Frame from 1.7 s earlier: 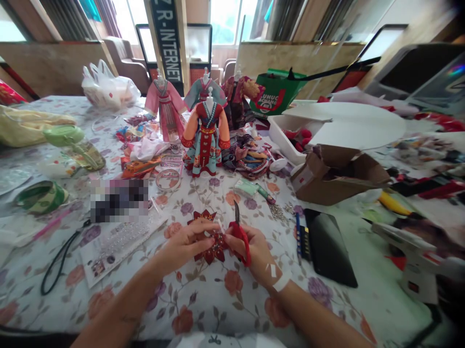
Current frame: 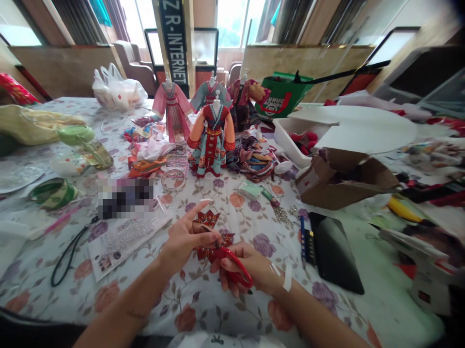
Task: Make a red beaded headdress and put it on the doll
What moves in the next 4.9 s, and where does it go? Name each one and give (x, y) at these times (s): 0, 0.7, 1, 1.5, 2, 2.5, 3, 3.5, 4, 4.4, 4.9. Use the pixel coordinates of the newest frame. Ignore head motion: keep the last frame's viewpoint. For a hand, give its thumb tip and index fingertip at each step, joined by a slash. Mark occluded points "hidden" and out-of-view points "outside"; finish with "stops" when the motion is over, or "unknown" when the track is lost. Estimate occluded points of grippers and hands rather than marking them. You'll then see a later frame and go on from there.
red-handled scissors: (230, 259) (230, 231) (245, 239) (253, 233) (253, 233) (250, 234) (253, 233) (242, 248) stops
thin white tape strip: (205, 201) (198, 196) (205, 206) (236, 232) (234, 233) (234, 236) (229, 229) (225, 212) stops
left hand: (218, 232)/(205, 202) (216, 221)/(198, 195) (207, 208)/(205, 211) (236, 234)/(235, 236) (230, 229)/(235, 230) (235, 235)/(232, 238) (229, 222)/(226, 226) (228, 215)/(225, 217) stops
right hand: (220, 257)/(211, 272) (233, 239)/(228, 226) (234, 241)/(240, 248) (236, 237)/(238, 242) (237, 234)/(239, 240) (234, 238)/(237, 241) (243, 233)/(235, 234) (235, 249)/(235, 258) (232, 250)/(237, 260) (232, 247)/(238, 259) (230, 249)/(246, 260)

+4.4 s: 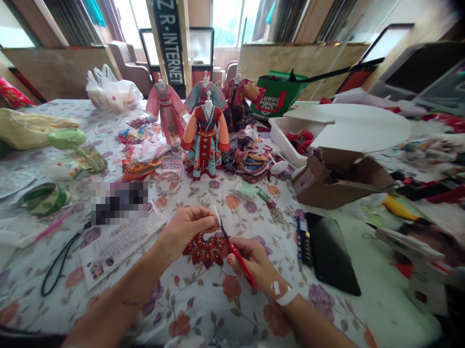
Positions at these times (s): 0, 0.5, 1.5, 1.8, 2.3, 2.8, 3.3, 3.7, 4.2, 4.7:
left hand: (219, 218)/(217, 221) (218, 219)/(216, 222) (217, 219)/(216, 221) (216, 219)/(216, 222) (215, 221)/(214, 224) (214, 221)/(213, 223) (215, 222)/(213, 225) (217, 223)/(214, 228) (217, 224)/(214, 228) (217, 227)/(215, 229)

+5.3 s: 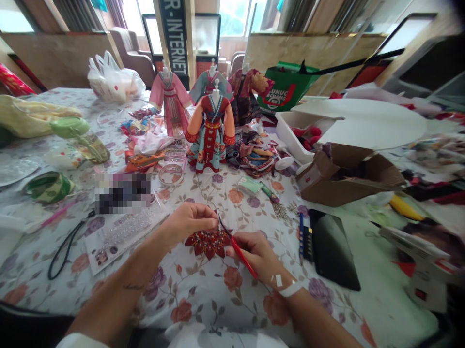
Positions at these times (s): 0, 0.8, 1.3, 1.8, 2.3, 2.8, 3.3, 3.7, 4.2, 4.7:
red-handled scissors: (234, 244) (234, 244) (235, 245) (236, 245) (242, 234) (234, 229) (234, 229) (235, 221) (223, 206) (219, 206)
thin white tape strip: (217, 219) (217, 223) (219, 226) (219, 228) (219, 226) (207, 188) (216, 195) (230, 209) (237, 219) (238, 232)
left hand: (221, 223)/(218, 222) (219, 226)/(217, 224) (220, 228)/(218, 228) (219, 228)/(218, 228) (219, 224)/(217, 226) (215, 213)/(211, 185) (218, 216)/(222, 191) (235, 228)/(236, 205) (250, 245)/(245, 218) (243, 244)/(252, 238)
right hand: (224, 250)/(238, 257) (224, 249)/(235, 257) (223, 248)/(236, 256) (223, 247)/(240, 258) (231, 234)/(243, 247) (234, 232)/(237, 224) (232, 234)/(236, 228) (231, 225)/(231, 224) (222, 215)/(220, 219) (217, 218)/(220, 222)

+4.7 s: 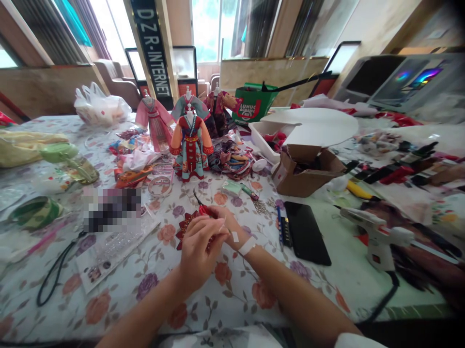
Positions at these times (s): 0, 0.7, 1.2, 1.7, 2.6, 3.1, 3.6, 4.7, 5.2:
red-handled scissors: (203, 208) (227, 205) (222, 212) (298, 158) (233, 205) (221, 208) (214, 217) stops
thin white tape strip: (217, 223) (185, 200) (191, 202) (181, 200) (182, 203) (190, 205) (193, 215) (189, 214) (193, 219)
left hand: (223, 234)/(227, 226) (197, 207)/(187, 201) (202, 218)/(194, 198) (196, 220)/(184, 199) (193, 217)/(185, 201) (198, 227)/(192, 203) (201, 230)/(193, 208) (196, 229)/(189, 212) (197, 233)/(193, 214)
right hand: (202, 218)/(206, 222) (210, 210)/(220, 209) (211, 209)/(217, 209) (281, 162)/(289, 163) (218, 213)/(226, 213) (207, 216)/(218, 215) (203, 229)/(209, 226) (200, 225)/(211, 223) (203, 230)/(212, 227)

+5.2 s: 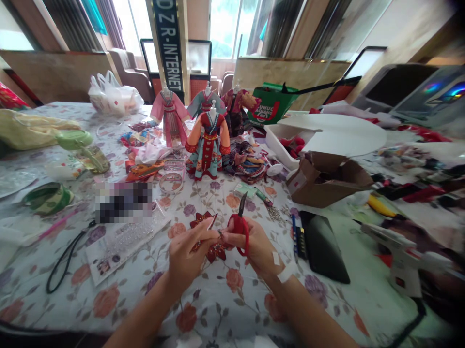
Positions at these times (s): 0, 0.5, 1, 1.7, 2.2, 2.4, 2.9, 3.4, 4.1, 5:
red-handled scissors: (240, 225) (241, 224) (242, 223) (246, 223) (247, 229) (253, 228) stops
thin white tape strip: (212, 222) (218, 230) (212, 220) (197, 210) (197, 210) (203, 211) (201, 212) (209, 217) (216, 228) (215, 256)
left hand: (214, 237)/(214, 218) (220, 238)/(224, 224) (213, 229)/(213, 217) (202, 222)/(200, 211) (206, 219)/(201, 211) (211, 223)/(206, 214) (202, 217)/(206, 214) (208, 223)/(210, 219) (212, 231)/(217, 230) (213, 250)/(212, 258)
right hand: (222, 235)/(229, 232) (224, 239)/(230, 233) (223, 231)/(228, 229) (238, 228)/(242, 226) (248, 227)/(245, 228) (222, 236)/(217, 226) (290, 191)/(280, 197) (329, 166)/(329, 164) (226, 232)/(221, 234) (220, 247)/(223, 252)

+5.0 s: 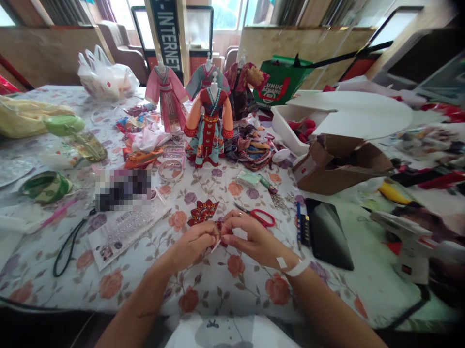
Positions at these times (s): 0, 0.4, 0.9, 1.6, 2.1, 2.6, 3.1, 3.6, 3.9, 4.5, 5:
thin white tape strip: (217, 245) (236, 225) (226, 219) stops
left hand: (214, 238)/(213, 246) (203, 222)/(207, 230) (216, 243)/(229, 232) (215, 235)/(224, 232) (217, 238)/(222, 234) (218, 238)/(223, 231) (218, 239)/(223, 232) (218, 239)/(226, 230) (221, 240)/(226, 229) (220, 240)/(226, 229) (218, 237)/(225, 229)
right hand: (221, 236)/(225, 241) (238, 223)/(239, 230) (232, 217)/(234, 224) (229, 216)/(230, 226) (229, 216)/(231, 229) (231, 219)/(231, 229) stops

